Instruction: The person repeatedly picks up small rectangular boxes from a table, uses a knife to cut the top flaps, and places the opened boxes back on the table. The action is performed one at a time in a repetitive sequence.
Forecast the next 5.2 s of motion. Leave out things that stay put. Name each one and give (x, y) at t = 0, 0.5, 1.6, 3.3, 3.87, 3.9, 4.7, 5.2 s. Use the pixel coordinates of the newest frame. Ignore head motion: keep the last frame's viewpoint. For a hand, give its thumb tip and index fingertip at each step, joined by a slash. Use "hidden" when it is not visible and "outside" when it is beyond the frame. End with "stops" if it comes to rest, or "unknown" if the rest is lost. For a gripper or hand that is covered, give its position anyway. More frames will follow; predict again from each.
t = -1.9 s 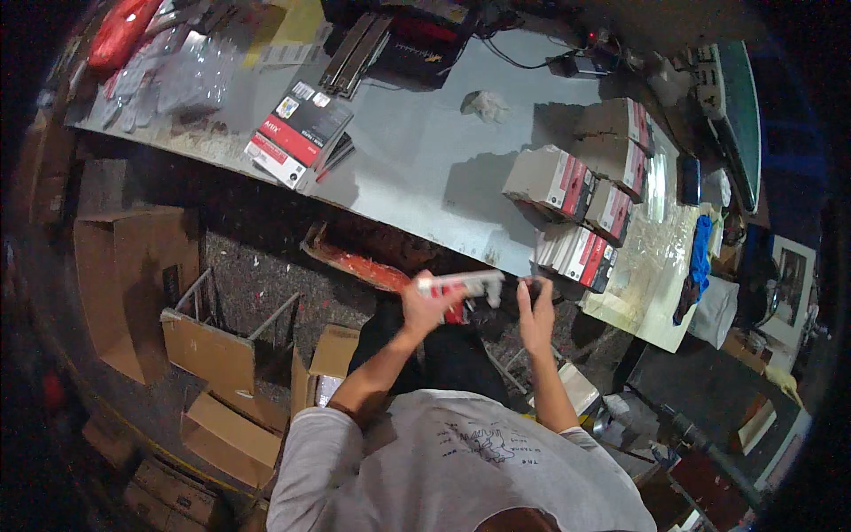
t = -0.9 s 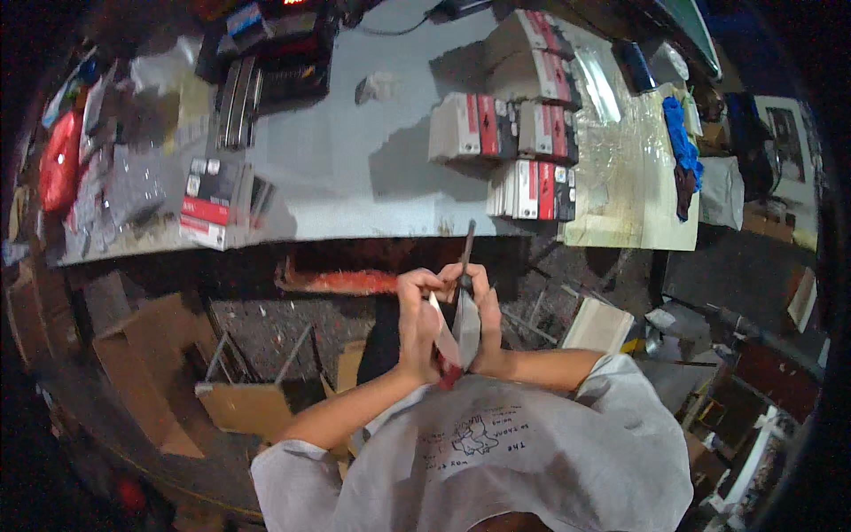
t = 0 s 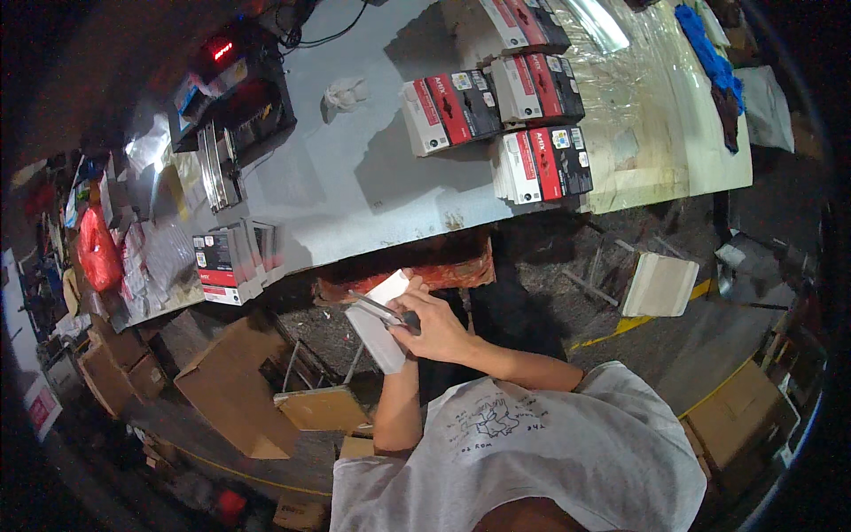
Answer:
black-handled knife: (388, 314) (534, 270) (236, 218) (425, 271) (423, 268) (423, 266) (423, 264) (428, 275)
stack of red, black and white flat boxes: (380, 321) (457, 184) stops
stack of red, black and white flat boxes: (219, 265) (219, 265) (223, 267) (412, 240) stops
left hand: (367, 303)/(400, 283) (461, 169)/(413, 176) (243, 277)/(238, 290) (397, 230)/(405, 239) stops
right hand: (397, 330)/(397, 306) (522, 273)/(522, 268) (235, 234)/(226, 214) (428, 283)/(433, 270) (429, 282)/(437, 272) (428, 283)/(437, 273) (428, 274)/(439, 271) (427, 281)/(441, 276)

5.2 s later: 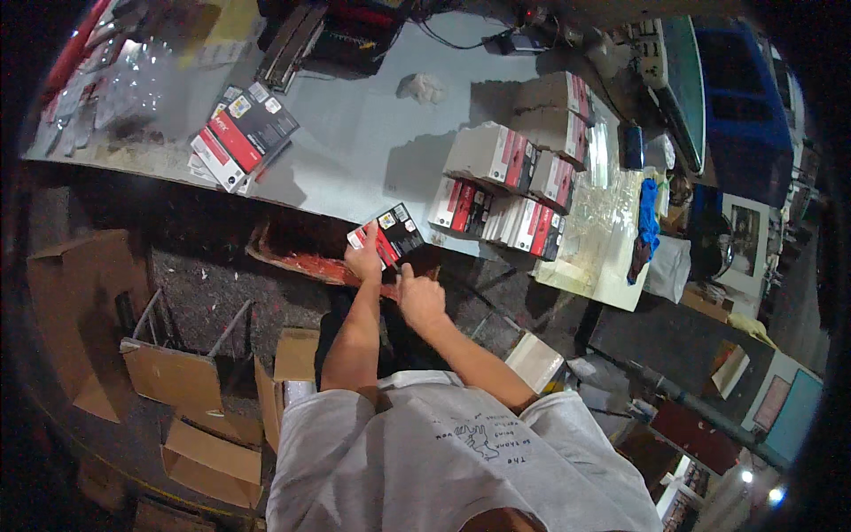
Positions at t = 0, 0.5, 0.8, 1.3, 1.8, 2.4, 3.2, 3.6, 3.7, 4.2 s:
black-handled knife: (399, 271) (399, 265) (399, 261) (407, 257) (403, 269) (406, 266) (356, 239) (425, 264) (437, 255) (435, 197)
left hand: (373, 223)/(368, 238) (372, 222)/(367, 237) (372, 222)/(365, 239) (379, 225)/(367, 237) (382, 232)/(372, 244) (375, 229)/(369, 240) (381, 234)/(377, 245) (377, 233)/(373, 244) (373, 233)/(370, 244) (391, 228)/(374, 211)
right hand: (398, 275)/(408, 277) (396, 272)/(403, 270) (399, 269)/(407, 268) (408, 269)/(412, 266) (404, 281)/(410, 273) (405, 273)/(410, 266) (383, 269)/(395, 261) (431, 278)/(440, 269) (438, 266)/(447, 257) (412, 225)/(415, 208)

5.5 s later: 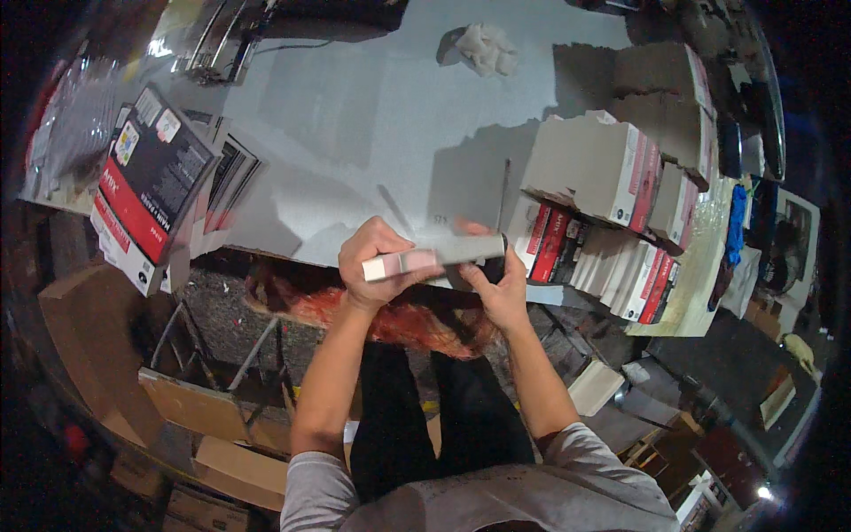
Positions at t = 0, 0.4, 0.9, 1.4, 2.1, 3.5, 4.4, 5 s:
black-handled knife: (500, 226) (496, 329) (473, 330) (456, 322) (529, 303) (644, 331) (222, 103) (489, 245)
stack of red, black and white flat boxes: (433, 258) (424, 292) (426, 290) (426, 290) (461, 360) (547, 250) stops
stack of red, black and white flat boxes: (152, 186) (152, 186) (152, 186) (152, 186) (152, 186) (152, 186) (164, 177) (426, 257)
left hand: (440, 265)/(406, 253) (401, 272)/(403, 276) (409, 269)/(404, 282) (414, 272)/(408, 287) (446, 336)/(423, 341) (554, 243)/(493, 205) (173, 208)/(139, 221) (434, 261)/(398, 250)
right hand: (465, 266)/(473, 235) (513, 357)/(516, 328) (485, 351)/(494, 330) (459, 325)/(473, 323) (543, 319)/(522, 309) (630, 336)/(643, 321) (195, 139)/(219, 97) (462, 244)/(466, 230)

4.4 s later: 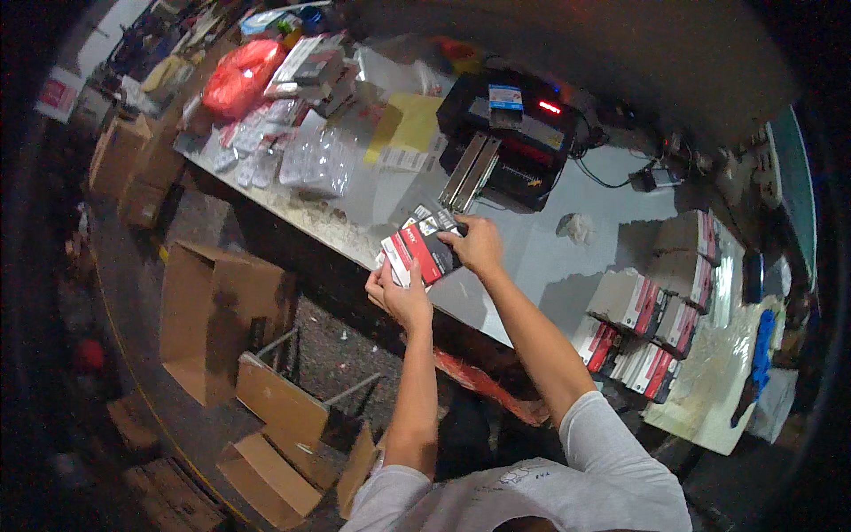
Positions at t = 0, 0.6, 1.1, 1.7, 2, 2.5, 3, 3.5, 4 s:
black-handled knife: (457, 226) (562, 341) (563, 370) (539, 383) (541, 374) (543, 389) stops
stack of red, black and white flat boxes: (422, 247) (529, 336) (529, 358) (531, 359) (530, 356) (532, 365) (524, 365) stops
left hand: (417, 263)/(385, 258) (533, 338)/(516, 328) (517, 340)/(514, 346) (522, 340)/(515, 350) (520, 341)/(514, 351) (526, 348)/(518, 358) (516, 350)/(508, 358) (515, 348)/(509, 361) (515, 353)/(513, 365)
right hand: (440, 237)/(454, 220) (547, 338)/(552, 330) (554, 380)/(565, 384) (538, 394)/(547, 385) (538, 385)/(548, 387) (543, 396)/(553, 396) stops

